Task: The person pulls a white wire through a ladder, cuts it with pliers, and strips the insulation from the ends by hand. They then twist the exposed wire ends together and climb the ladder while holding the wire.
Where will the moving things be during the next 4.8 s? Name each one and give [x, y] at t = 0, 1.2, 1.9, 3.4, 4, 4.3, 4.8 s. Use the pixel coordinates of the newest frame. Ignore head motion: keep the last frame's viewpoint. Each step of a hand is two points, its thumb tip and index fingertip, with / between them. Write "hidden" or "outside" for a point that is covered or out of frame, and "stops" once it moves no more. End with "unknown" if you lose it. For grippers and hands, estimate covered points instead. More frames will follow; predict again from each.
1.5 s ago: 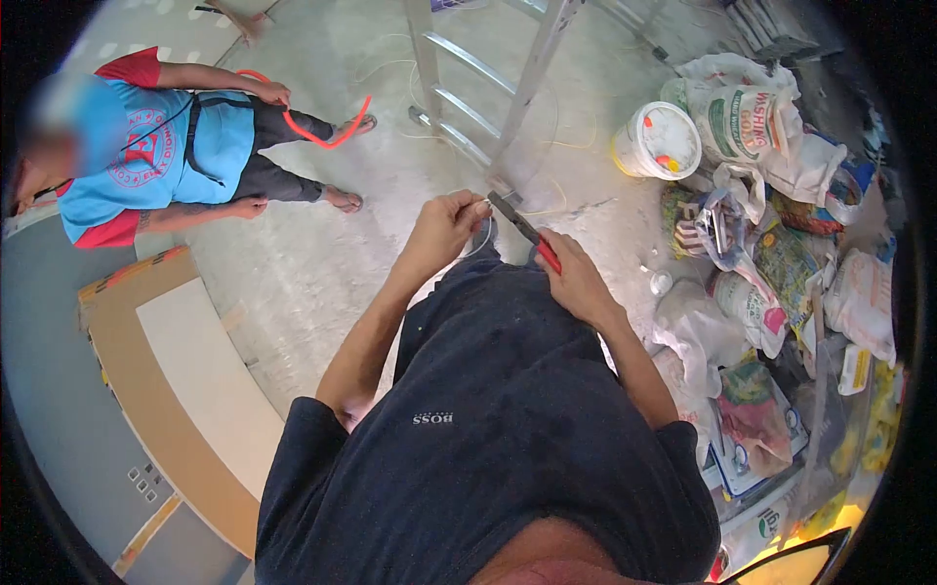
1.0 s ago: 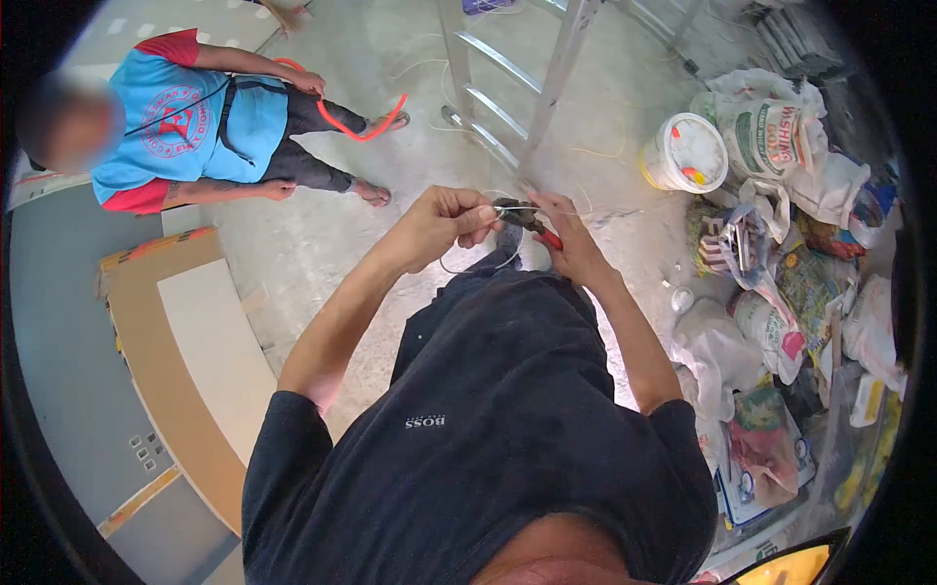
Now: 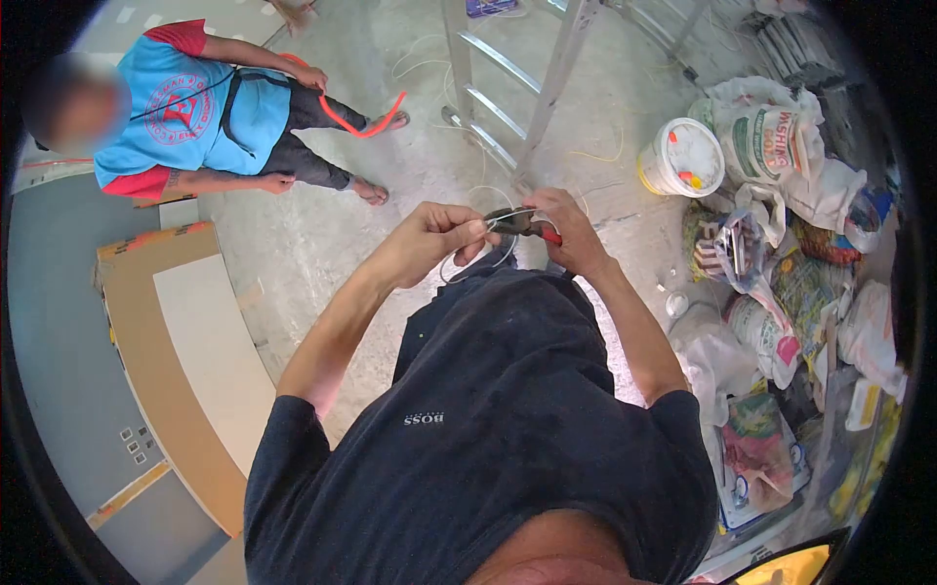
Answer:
red-handled pliers: [527, 225] [558, 254] [566, 287] [542, 253] [561, 238] [557, 205] [613, 262]
thin white wire: [489, 221] [509, 247] [529, 257] [508, 225] [465, 192] [451, 246] [501, 252]
left hand: [488, 224]/[496, 245] [507, 247]/[516, 254] [526, 257]/[531, 262] [507, 218]/[513, 226] [461, 186]/[468, 195] [435, 228]/[437, 238] [441, 231]/[456, 220]
right hand: [545, 232]/[529, 202] [578, 274]/[569, 247] [573, 318]/[581, 287] [538, 274]/[548, 266] [555, 252]/[553, 261] [559, 197]/[547, 199] [580, 253]/[584, 252]

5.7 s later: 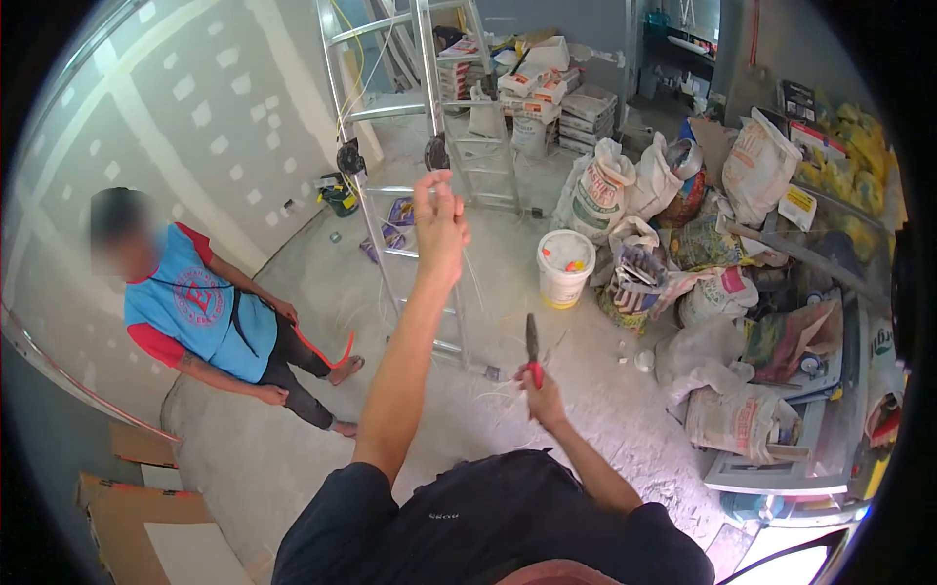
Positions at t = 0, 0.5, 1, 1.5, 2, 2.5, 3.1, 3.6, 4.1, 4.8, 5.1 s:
red-handled pliers: [533, 355] [503, 322] [472, 345] [466, 376] [483, 402] [512, 365] [511, 352] [520, 303] [504, 263] [500, 249] [483, 268]
thin white wire: [467, 263] [413, 359] [389, 365] [372, 383] [374, 372] [437, 340] [447, 324] [436, 281] [416, 259] [399, 254] [381, 273]
left hand: [446, 186]/[451, 181] [439, 291]/[452, 281] [413, 317]/[424, 309] [398, 344]/[402, 319] [402, 358]/[417, 336] [464, 340]/[470, 326] [471, 322]/[469, 322] [445, 286]/[443, 286] [407, 254]/[418, 264] [410, 245]/[424, 247] [395, 265]/[401, 262]
right hand: [525, 372]/[521, 372] [507, 356]/[503, 338] [486, 375]/[482, 341] [468, 408]/[469, 387] [491, 435]/[460, 423] [512, 398]/[518, 363] [529, 393]/[530, 352] [552, 331]/[539, 288] [529, 284]/[503, 234] [536, 279]/[511, 236] [501, 304]/[485, 269]

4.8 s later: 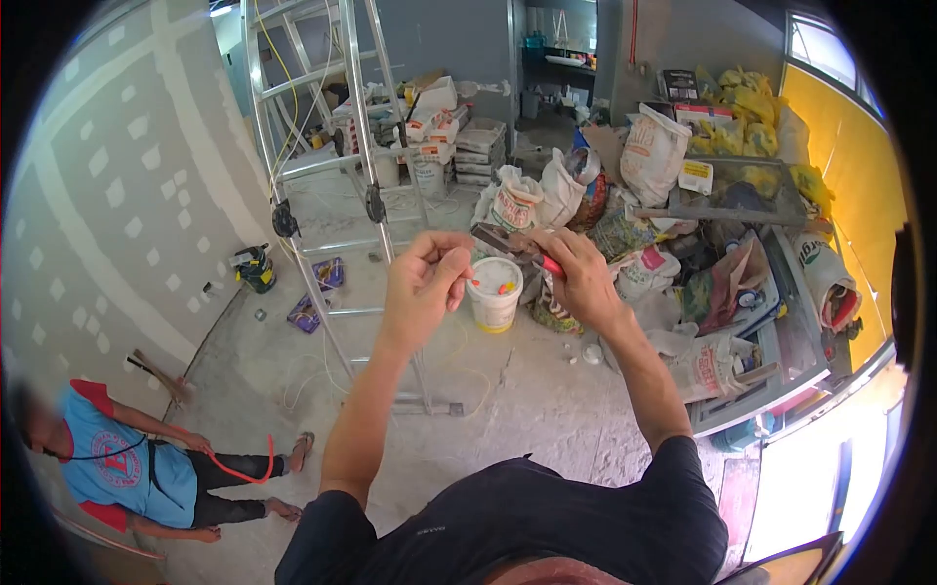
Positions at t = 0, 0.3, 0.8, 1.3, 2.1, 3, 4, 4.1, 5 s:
red-handled pliers: [520, 249] [510, 268] [503, 309] [490, 274] [497, 282] [498, 320] [478, 299] [470, 300] [505, 371]
thin white wire: [451, 263] [425, 290] [396, 287] [432, 265] [437, 275] [431, 285] [432, 287] [425, 288] [342, 340]
left hand: [465, 251]/[471, 254] [442, 277]/[441, 275] [418, 282]/[420, 252] [439, 275]/[440, 254] [446, 276]/[449, 269] [445, 294]/[444, 266] [446, 287]/[445, 276] [437, 288]/[436, 279] [353, 338]/[355, 343]
right hand: [551, 268]/[532, 234] [530, 294]/[514, 267] [525, 329]/[485, 338] [505, 296]/[490, 252] [530, 304]/[499, 269] [522, 334]/[488, 340] [505, 316]/[490, 280] [498, 319]/[481, 284] [493, 367]/[497, 373]

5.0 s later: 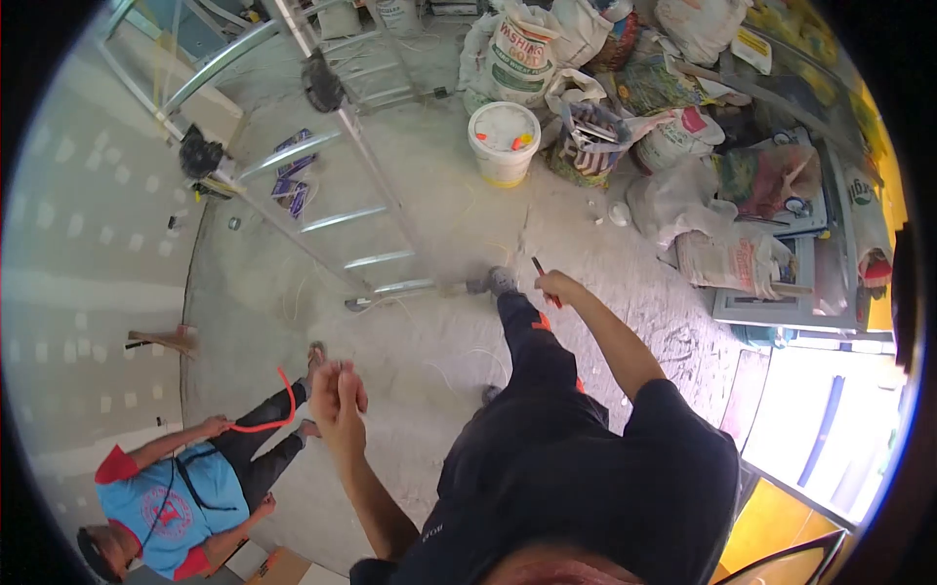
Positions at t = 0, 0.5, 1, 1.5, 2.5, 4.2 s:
red-handled pliers: [546, 282] [509, 144] [499, 145] [499, 145] hidden hidden
thin white wire: [331, 377] [414, 218] [399, 167] [349, 163] outside hidden
left hand: [346, 370]/[351, 371] [394, 222]/[392, 228] [394, 165]/[394, 168] [267, 187]/[260, 170] [104, 172]/[96, 155] unknown
right hand: [533, 283]/[539, 290] [503, 150]/[512, 144] [440, 157]/[429, 152] [365, 75]/[364, 83] outside outside

